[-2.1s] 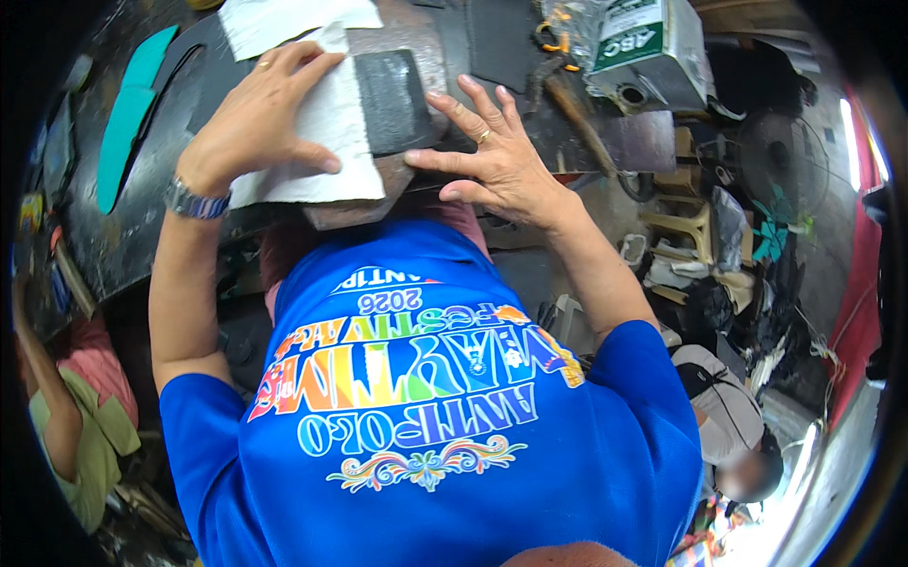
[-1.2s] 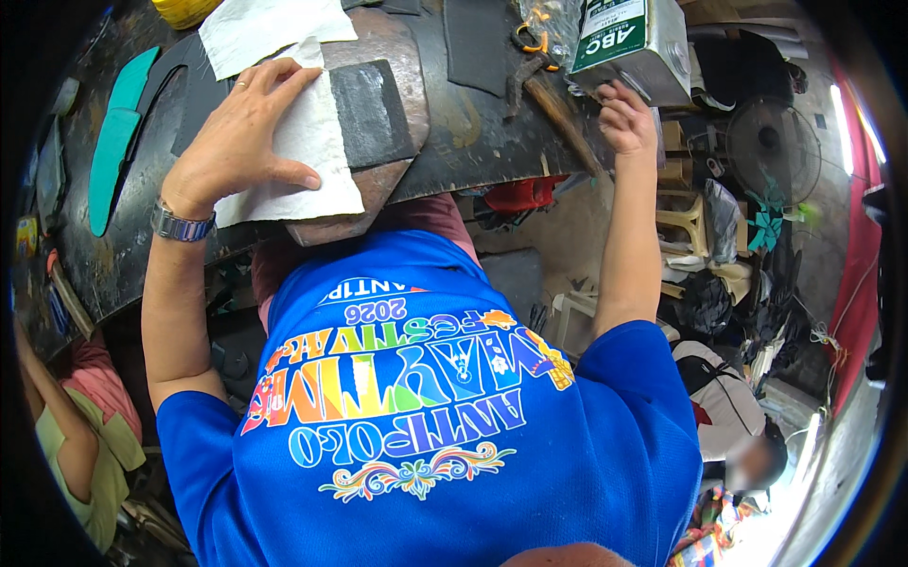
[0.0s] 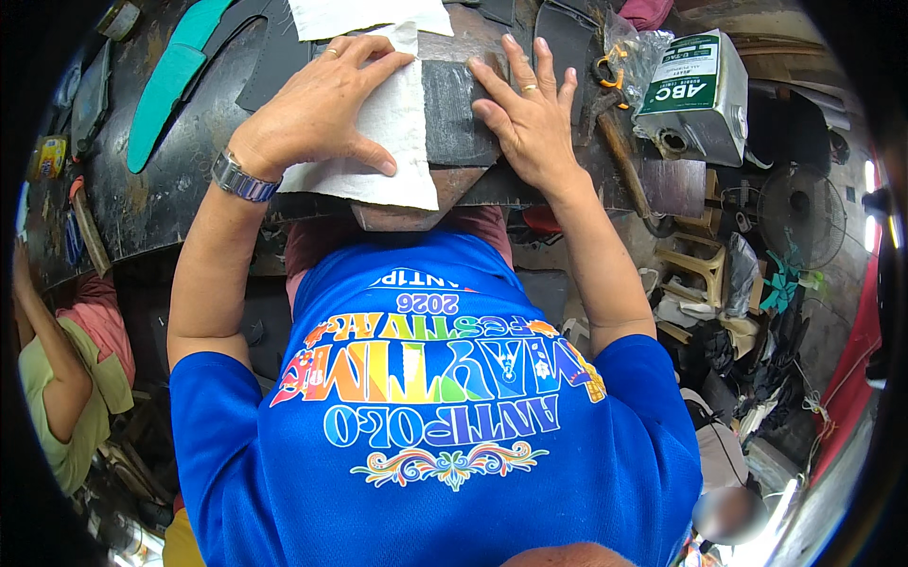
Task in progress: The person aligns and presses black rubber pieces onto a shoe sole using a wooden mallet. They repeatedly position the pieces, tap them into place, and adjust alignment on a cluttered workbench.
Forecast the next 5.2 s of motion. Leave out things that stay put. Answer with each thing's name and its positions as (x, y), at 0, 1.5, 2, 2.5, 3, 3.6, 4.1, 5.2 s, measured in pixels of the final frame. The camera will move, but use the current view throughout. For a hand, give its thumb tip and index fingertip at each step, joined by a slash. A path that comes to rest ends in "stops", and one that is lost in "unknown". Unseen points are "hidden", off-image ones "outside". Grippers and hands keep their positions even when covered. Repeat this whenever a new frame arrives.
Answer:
right hand: (469, 109)/(466, 76) (666, 148)/(658, 132) (647, 127)/(642, 133) (697, 155)/(681, 137) (497, 143)/(471, 118) (500, 190)/(478, 168) (499, 195)/(473, 162) (498, 156)/(477, 131)

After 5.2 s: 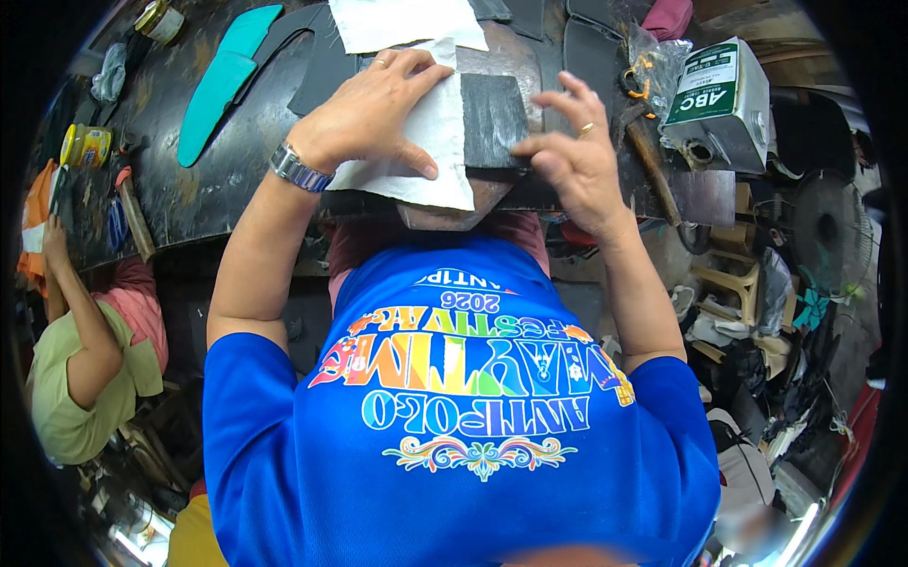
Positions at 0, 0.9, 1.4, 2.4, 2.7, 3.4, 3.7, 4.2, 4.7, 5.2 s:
black shoe upper with white lining: (436, 130) (437, 131) (432, 135) (316, 99) (275, 101) stops
green and white ABC glue can: (718, 105) (718, 105) (718, 105) (718, 105) (718, 105) (718, 105) (718, 105) (716, 114) (721, 136) (739, 147)
left hand: (419, 170)/(447, 67) (417, 166)/(449, 65) (438, 153)/(444, 73) (262, 61)/(265, 54) (224, 74)/(220, 72) (294, 65)/(286, 31) (491, 124)/(506, 95) (701, 104)/(724, 93) (731, 129)/(750, 130) (748, 144)/(755, 140)
right hand: (532, 162)/(512, 140) (492, 229)/(471, 175) (517, 177)/(520, 134) (506, 158)/(528, 95) (501, 154)/(534, 95) (554, 163)/(627, 120) (701, 176)/(756, 194) (751, 116)/(785, 103) (709, 185)/(744, 198) (694, 164)/(745, 189)

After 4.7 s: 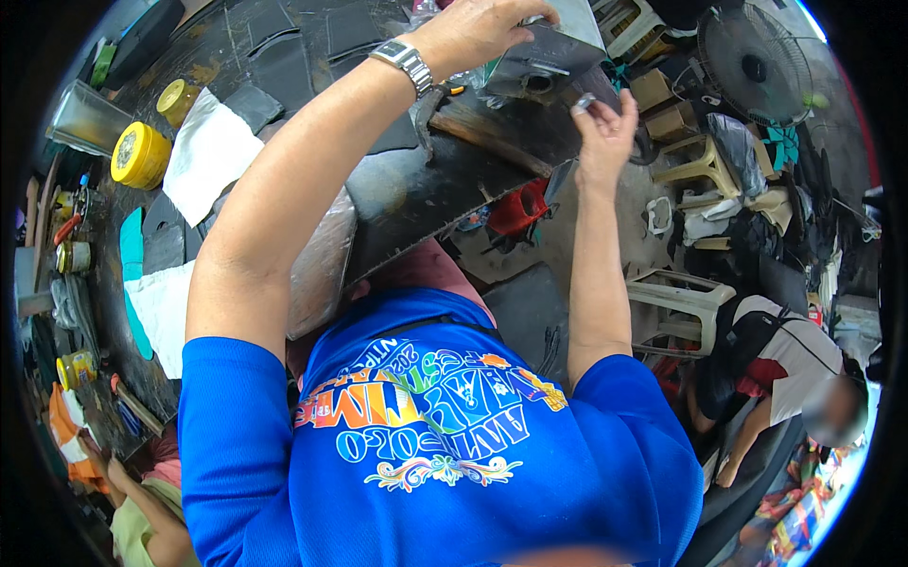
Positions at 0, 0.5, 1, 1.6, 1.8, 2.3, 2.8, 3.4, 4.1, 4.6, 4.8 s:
green and white ABC glue can: (550, 50) (580, 45) (581, 45) (583, 43) (582, 44) (584, 41) (550, 12) (527, 6) stops
left hand: (535, 38)/(555, 22) (569, 37)/(576, 26) (569, 39)/(572, 31) (558, 49)/(580, 32) (561, 50)/(582, 34) (558, 49)/(582, 36) (578, 55)/outside (336, 280)/(335, 276) (333, 289)/(331, 295) (291, 229)/(313, 193) (283, 179)/(283, 135)
right hand: (574, 106)/(623, 90) (548, 95)/(618, 81) (552, 86)/(617, 72) (550, 90)/(615, 70) (549, 87)/(618, 69) (561, 84)/(621, 54) (561, 76)/(620, 54) (507, 177)/(468, 130) (603, 67)/(574, 52) (412, 133)/(386, 80) (288, 166)/(276, 119)

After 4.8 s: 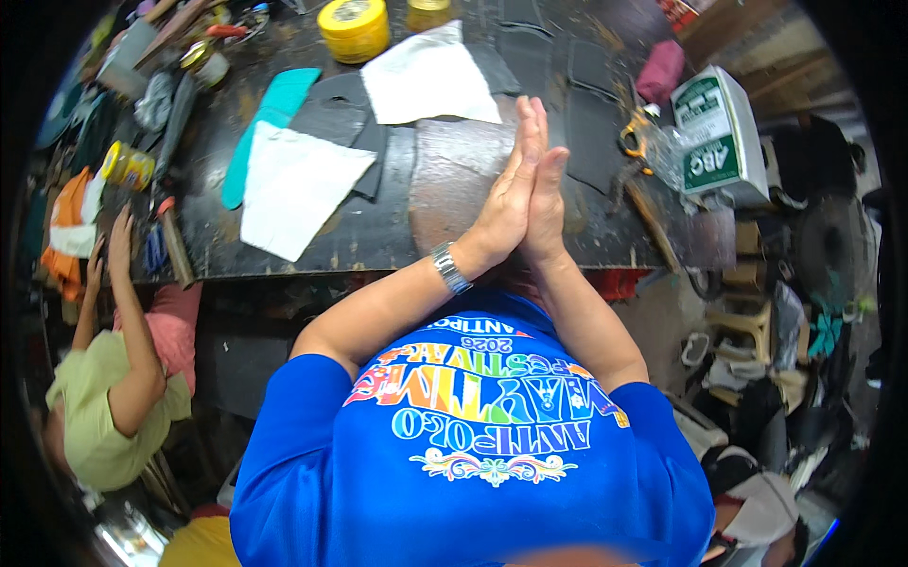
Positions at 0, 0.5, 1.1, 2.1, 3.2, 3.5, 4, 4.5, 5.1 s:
left hand: (537, 153)/(529, 115) (467, 118)/(464, 82) (399, 84)/(399, 55) (420, 101)/(436, 89) (418, 166)/(460, 109) (422, 101)/(434, 57) (487, 275)/(438, 168) (484, 297)/(448, 175) (468, 297)/(444, 178)
right hand: (566, 150)/(537, 100) (511, 116)/(473, 77) (443, 152)/(410, 96) (399, 237)/(411, 127) (431, 183)/(452, 81) (438, 195)/(447, 86) (461, 169)/(472, 109) (508, 296)/(501, 236) (513, 238)/(518, 184)

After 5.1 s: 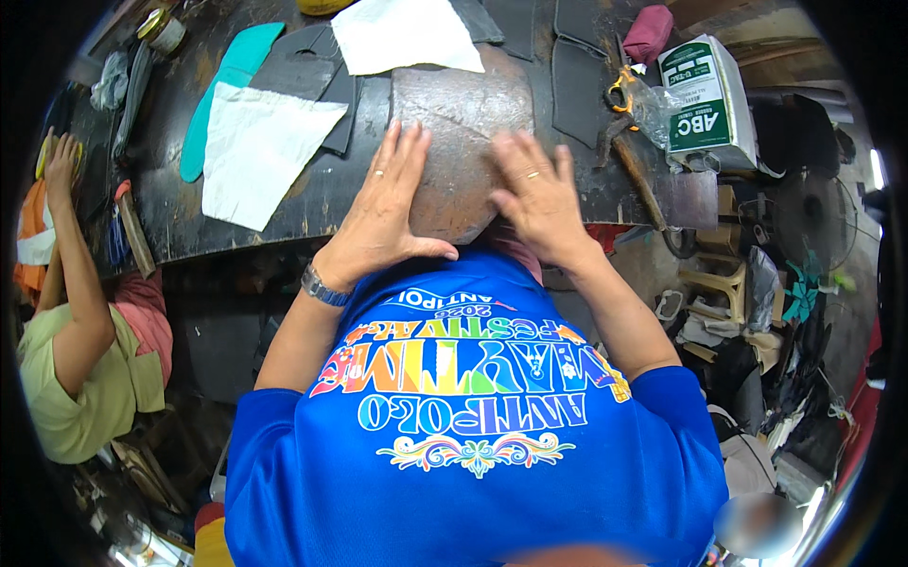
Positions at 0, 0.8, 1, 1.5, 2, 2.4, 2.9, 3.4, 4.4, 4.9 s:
wooden-handled hammer: (633, 170) (633, 170) (633, 170) (633, 170) (633, 170) (633, 170) (626, 155) (573, 148) (529, 160) (602, 165)
black two-part seamed strip: (579, 68) (512, 93) (471, 123) (465, 150) (463, 151) (459, 153) (455, 160) (452, 164) (454, 163) (462, 156)
left hand: (450, 256)/(424, 130) (498, 100)/(494, 96) (487, 130)/(484, 107) (478, 129)/(476, 117) (474, 125)/(480, 115) (459, 121)/(466, 116) (450, 153)/(467, 90) (443, 179)/(471, 106) (445, 173)/(473, 91) (476, 138)/(475, 75)
right hand: (495, 193)/(501, 136) (484, 179)/(478, 104) (499, 172)/(557, 103) (501, 133)/(541, 87) (488, 128)/(527, 81) (494, 135)/(529, 85) (624, 171)/(639, 131) (570, 197)/(576, 157) (541, 204)/(544, 160) (596, 193)/(626, 147)

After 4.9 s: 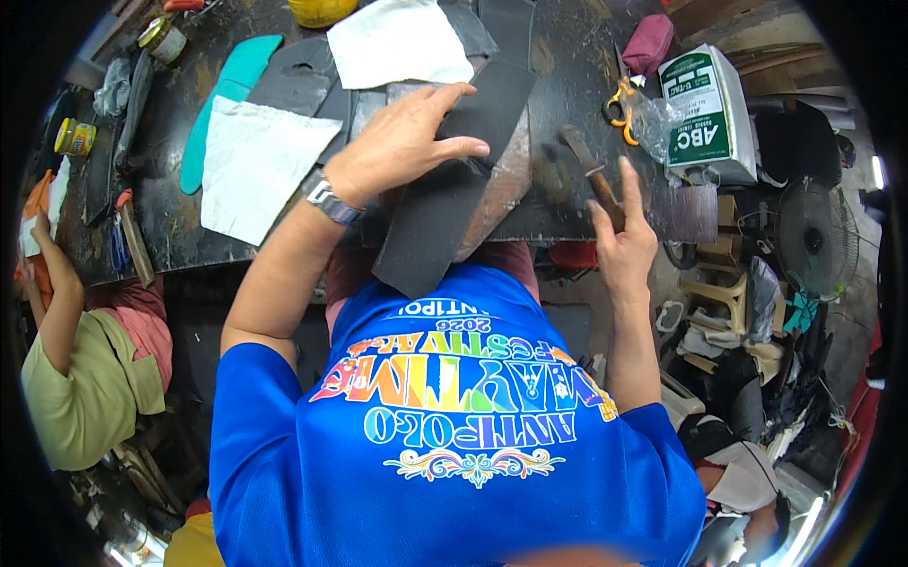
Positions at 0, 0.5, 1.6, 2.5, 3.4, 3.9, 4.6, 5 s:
black two-part seamed strip: (457, 173) (463, 172) (569, 63) stops
black two-part seamed strip: (508, 26) (508, 26) (518, 15) (489, 151) (521, 182) (514, 191) (507, 200) (490, 201)
left hand: (471, 154)/(470, 90) (504, 104)/(512, 78) (513, 3)/outside (435, 155)/(428, 114) (497, 162)/(483, 95) (498, 171)/(495, 106) (464, 164)/(475, 108) (482, 174)/(489, 108)
right hand: (592, 209)/(623, 162) (565, 195)/(617, 170) (559, 197)/(607, 173) (540, 206)/(585, 158) (522, 172)/(550, 125) (515, 178)/(556, 119) (518, 189)/(562, 120) (493, 182)/(545, 112)

